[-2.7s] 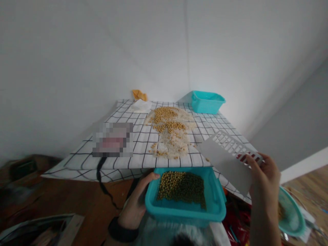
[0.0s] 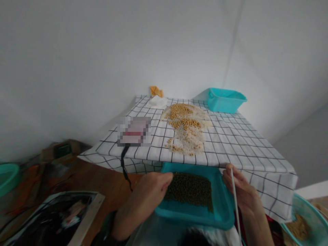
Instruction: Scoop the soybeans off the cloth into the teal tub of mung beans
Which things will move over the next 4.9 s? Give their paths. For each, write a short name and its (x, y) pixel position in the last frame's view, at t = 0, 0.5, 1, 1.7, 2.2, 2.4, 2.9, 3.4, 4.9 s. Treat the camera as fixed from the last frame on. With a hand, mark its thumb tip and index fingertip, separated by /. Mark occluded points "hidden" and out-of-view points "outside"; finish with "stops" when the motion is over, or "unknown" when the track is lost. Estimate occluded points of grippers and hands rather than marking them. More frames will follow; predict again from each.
teal tub of beans: (195, 195) (196, 196) (187, 192) (184, 187) (184, 189) (184, 189) (184, 189) (184, 189) (171, 184)
white slotted plastic scraper: (236, 204) (238, 203) (245, 202) (227, 157) (225, 156) (224, 155) (222, 155) (220, 154) (193, 130)
left hand: (163, 184)/(164, 191) (176, 189)/(185, 182) (155, 198)/(162, 187) (155, 188)/(153, 176) (154, 192)/(155, 177) (155, 193)/(158, 177) (155, 193)/(161, 178) (157, 193)/(163, 180) (144, 188)/(144, 181)
right hand: (233, 180)/(229, 171) (234, 182)/(231, 175) (245, 175)/(241, 168) (246, 151)/(250, 151) (245, 151)/(249, 149) (243, 151)/(247, 148) (241, 149)/(246, 147) (239, 148)/(244, 147) (207, 122)/(209, 117)

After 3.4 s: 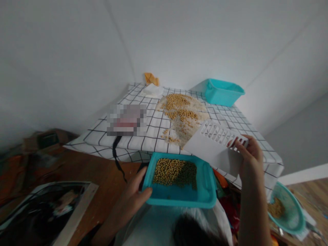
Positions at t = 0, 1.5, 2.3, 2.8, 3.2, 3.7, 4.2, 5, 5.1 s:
teal tub of beans: (179, 180) (166, 175) (166, 175) (167, 175) (167, 175) (164, 174) (179, 177) stops
white slotted plastic scraper: (216, 146) (191, 121) (186, 125) (186, 129) (199, 129) (189, 133) (209, 134) (204, 134) (204, 135)
left hand: (152, 184)/(158, 171) (138, 179)/(139, 172) (140, 178)/(145, 167) (140, 179)/(143, 166) (140, 178)/(144, 166) (136, 176)/(140, 166) (151, 180)/(151, 164) stops
right hand: (236, 140)/(239, 139) (206, 113)/(208, 108) (201, 115)/(203, 110) (200, 121)/(204, 116) (218, 122)/(224, 120) (207, 125)/(211, 122) (227, 130)/(232, 127) (220, 127)/(225, 124) (219, 128)/(225, 124)

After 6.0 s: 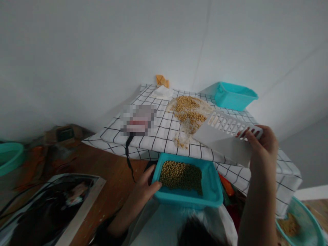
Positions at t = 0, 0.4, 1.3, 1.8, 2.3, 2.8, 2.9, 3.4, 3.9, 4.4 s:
white slotted plastic scraper: (227, 137) (224, 141) (219, 141) (222, 139) (225, 139) (222, 139) (222, 139) (217, 139) (227, 139) (226, 141)
right hand: (246, 132)/(251, 130) (244, 134)/(249, 133) (239, 135)/(243, 132) (241, 133)/(246, 131) (244, 134)/(250, 132) (241, 134)/(246, 131) (241, 134)/(246, 131) (236, 134)/(241, 132) (247, 135)/(253, 133) (245, 136)/(252, 133)

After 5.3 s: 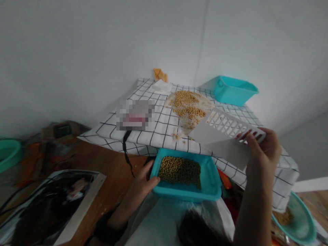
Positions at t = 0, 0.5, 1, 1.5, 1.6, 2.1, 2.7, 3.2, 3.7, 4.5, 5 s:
white slotted plastic scraper: (227, 137) (226, 138) (220, 140) (208, 131) (209, 126) (206, 128) (204, 134) (226, 131) (225, 134) (226, 138) (221, 138)
left hand: (160, 176)/(160, 162) (159, 176)/(158, 161) (159, 175)/(158, 160) (160, 175)/(159, 162) (161, 176)/(162, 166) (157, 174)/(158, 167) (159, 174)/(160, 167) (158, 175)/(159, 168) (158, 175)/(159, 169) (159, 174)/(161, 162) (161, 170)/(160, 156)
right hand: (248, 134)/(256, 132) (246, 134)/(254, 133) (239, 135)/(244, 133) (230, 128)/(236, 126) (229, 125)/(235, 124) (224, 124)/(229, 121) (224, 129)/(229, 127) (248, 129)/(255, 128) (244, 130)/(250, 129) (246, 134)/(252, 132) (242, 133)/(247, 128)

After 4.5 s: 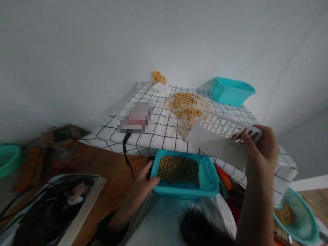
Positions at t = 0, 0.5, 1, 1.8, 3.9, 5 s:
teal tub of beans: (184, 174) (185, 171) (184, 169) (192, 168) hidden (210, 170)
white slotted plastic scraper: (224, 138) (219, 138) (216, 123) (213, 107) (240, 124) (245, 133)
left hand: (159, 175)/(160, 164) (161, 171)/(160, 157) (160, 168)/(161, 157) (168, 162)/(171, 156) unknown

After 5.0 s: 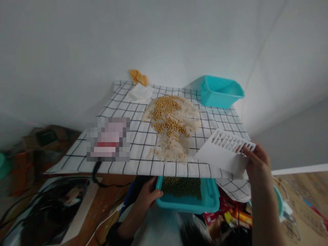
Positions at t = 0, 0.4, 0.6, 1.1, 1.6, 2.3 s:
teal tub of beans: (187, 192) (179, 198) (176, 198) (172, 195) (169, 190) (160, 188)
white slotted plastic scraper: (225, 152) (215, 134) (205, 122) (192, 121) (191, 126) (204, 132)
left hand: (163, 191)/(164, 184) (155, 194)/(161, 181) (151, 199)/(155, 181) (144, 201)/(148, 180) (148, 188)/(146, 179) (135, 186)/(136, 180)
right hand: (243, 148)/(244, 147) (230, 133)/(230, 132) (220, 123)/(221, 122) (205, 118)/(207, 116) (206, 120)/(209, 118) (222, 128)/(225, 127)

